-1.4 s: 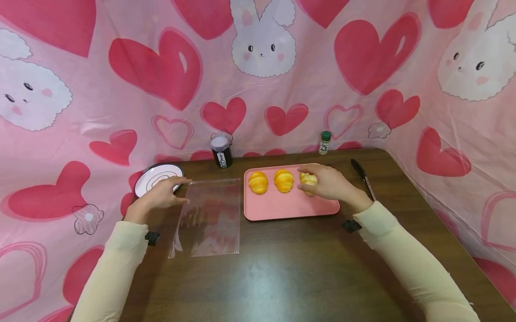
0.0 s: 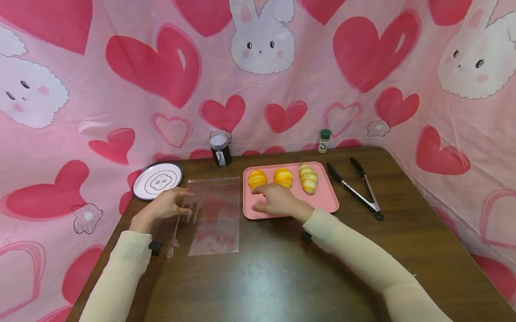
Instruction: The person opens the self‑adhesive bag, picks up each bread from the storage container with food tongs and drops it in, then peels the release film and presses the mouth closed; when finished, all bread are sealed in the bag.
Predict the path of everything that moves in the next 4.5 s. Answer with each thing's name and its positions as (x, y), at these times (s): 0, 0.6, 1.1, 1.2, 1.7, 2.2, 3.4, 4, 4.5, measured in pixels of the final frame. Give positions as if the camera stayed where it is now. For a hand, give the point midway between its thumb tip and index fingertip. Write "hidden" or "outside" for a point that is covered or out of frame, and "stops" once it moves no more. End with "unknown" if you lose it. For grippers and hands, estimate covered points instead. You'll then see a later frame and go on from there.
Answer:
right hand: (251, 202) (239, 208) (235, 214) (235, 217) (234, 220) (235, 221) (241, 206) (249, 196) (253, 186)

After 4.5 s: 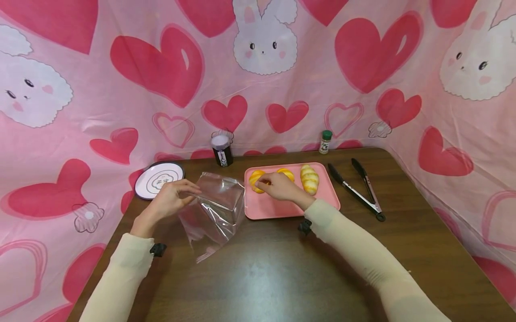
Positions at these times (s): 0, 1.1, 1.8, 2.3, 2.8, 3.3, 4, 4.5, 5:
clear plastic self-adhesive bag: (211, 213) (218, 220) (221, 213) (223, 216) (225, 213) stops
left hand: (196, 197) (208, 196) (231, 192) (242, 195) (238, 193) (229, 190) stops
right hand: (255, 186) (249, 194) (244, 191) (242, 192) (241, 192) (244, 190) (244, 195) (248, 191) (249, 192)

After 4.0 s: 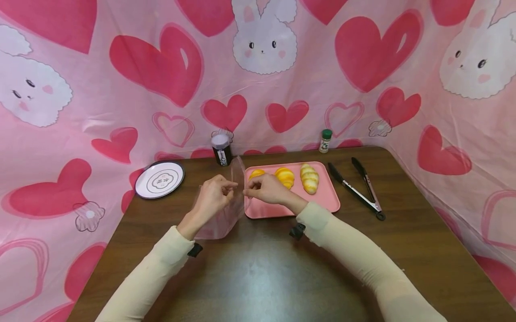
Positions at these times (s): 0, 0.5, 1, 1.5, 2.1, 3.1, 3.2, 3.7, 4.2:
right hand: (244, 194) (248, 191) (249, 191) (247, 195) (248, 197) (249, 198) (249, 199) (247, 203) (245, 207)

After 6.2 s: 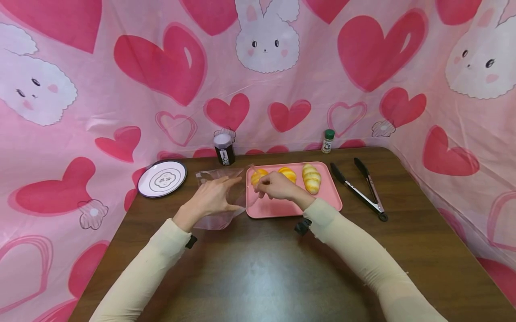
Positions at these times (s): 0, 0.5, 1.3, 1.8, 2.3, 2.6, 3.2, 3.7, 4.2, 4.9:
black and steel food tongs: (363, 191) (363, 191) (363, 191) (363, 191) (363, 191) (363, 191) (362, 188) (366, 183) (370, 180) (346, 174)
right hand: (256, 190) (256, 188) (295, 176) (329, 173) (356, 178) (367, 185) (372, 195) (373, 186) (375, 180) (347, 175)

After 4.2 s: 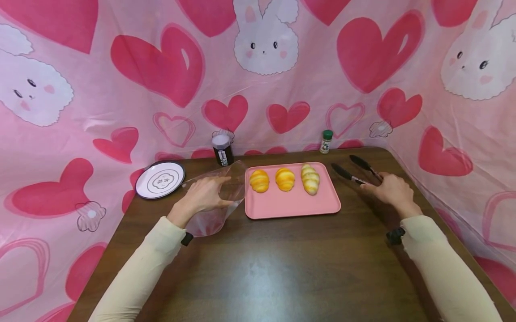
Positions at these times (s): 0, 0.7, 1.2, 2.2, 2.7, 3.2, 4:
black and steel food tongs: (368, 180) (349, 176) (326, 182) (291, 184) (290, 186) (291, 187) (296, 180)
golden yellow croissant: (259, 182) (259, 182) (259, 182) (259, 182) (259, 182) (260, 181) (256, 169)
right hand: (373, 180) (346, 175) (323, 180) (291, 188) (289, 189) (291, 188) (296, 181)

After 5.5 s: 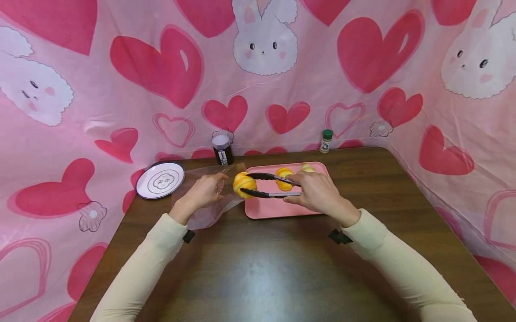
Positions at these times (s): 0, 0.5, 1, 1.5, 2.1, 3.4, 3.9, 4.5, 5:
clear plastic self-adhesive bag: (211, 205) (210, 202) (208, 199) (202, 193) (199, 190) (202, 190) (203, 190) (211, 200) (209, 202)
black and steel food tongs: (279, 188) (279, 188) (275, 190) (272, 191) (271, 190) (271, 192) stops
golden yellow croissant: (245, 185) (244, 185) (243, 189) (241, 192) (242, 191) (243, 192) (239, 195) (241, 195) (241, 199)
left hand: (224, 189) (224, 187) (225, 187) (229, 187) (232, 188) (235, 188) (237, 191) (233, 187) (237, 191)
right hand: (285, 192) (284, 193) (280, 193) (278, 194) (276, 194) (276, 194) (273, 194) (281, 200) (279, 201)

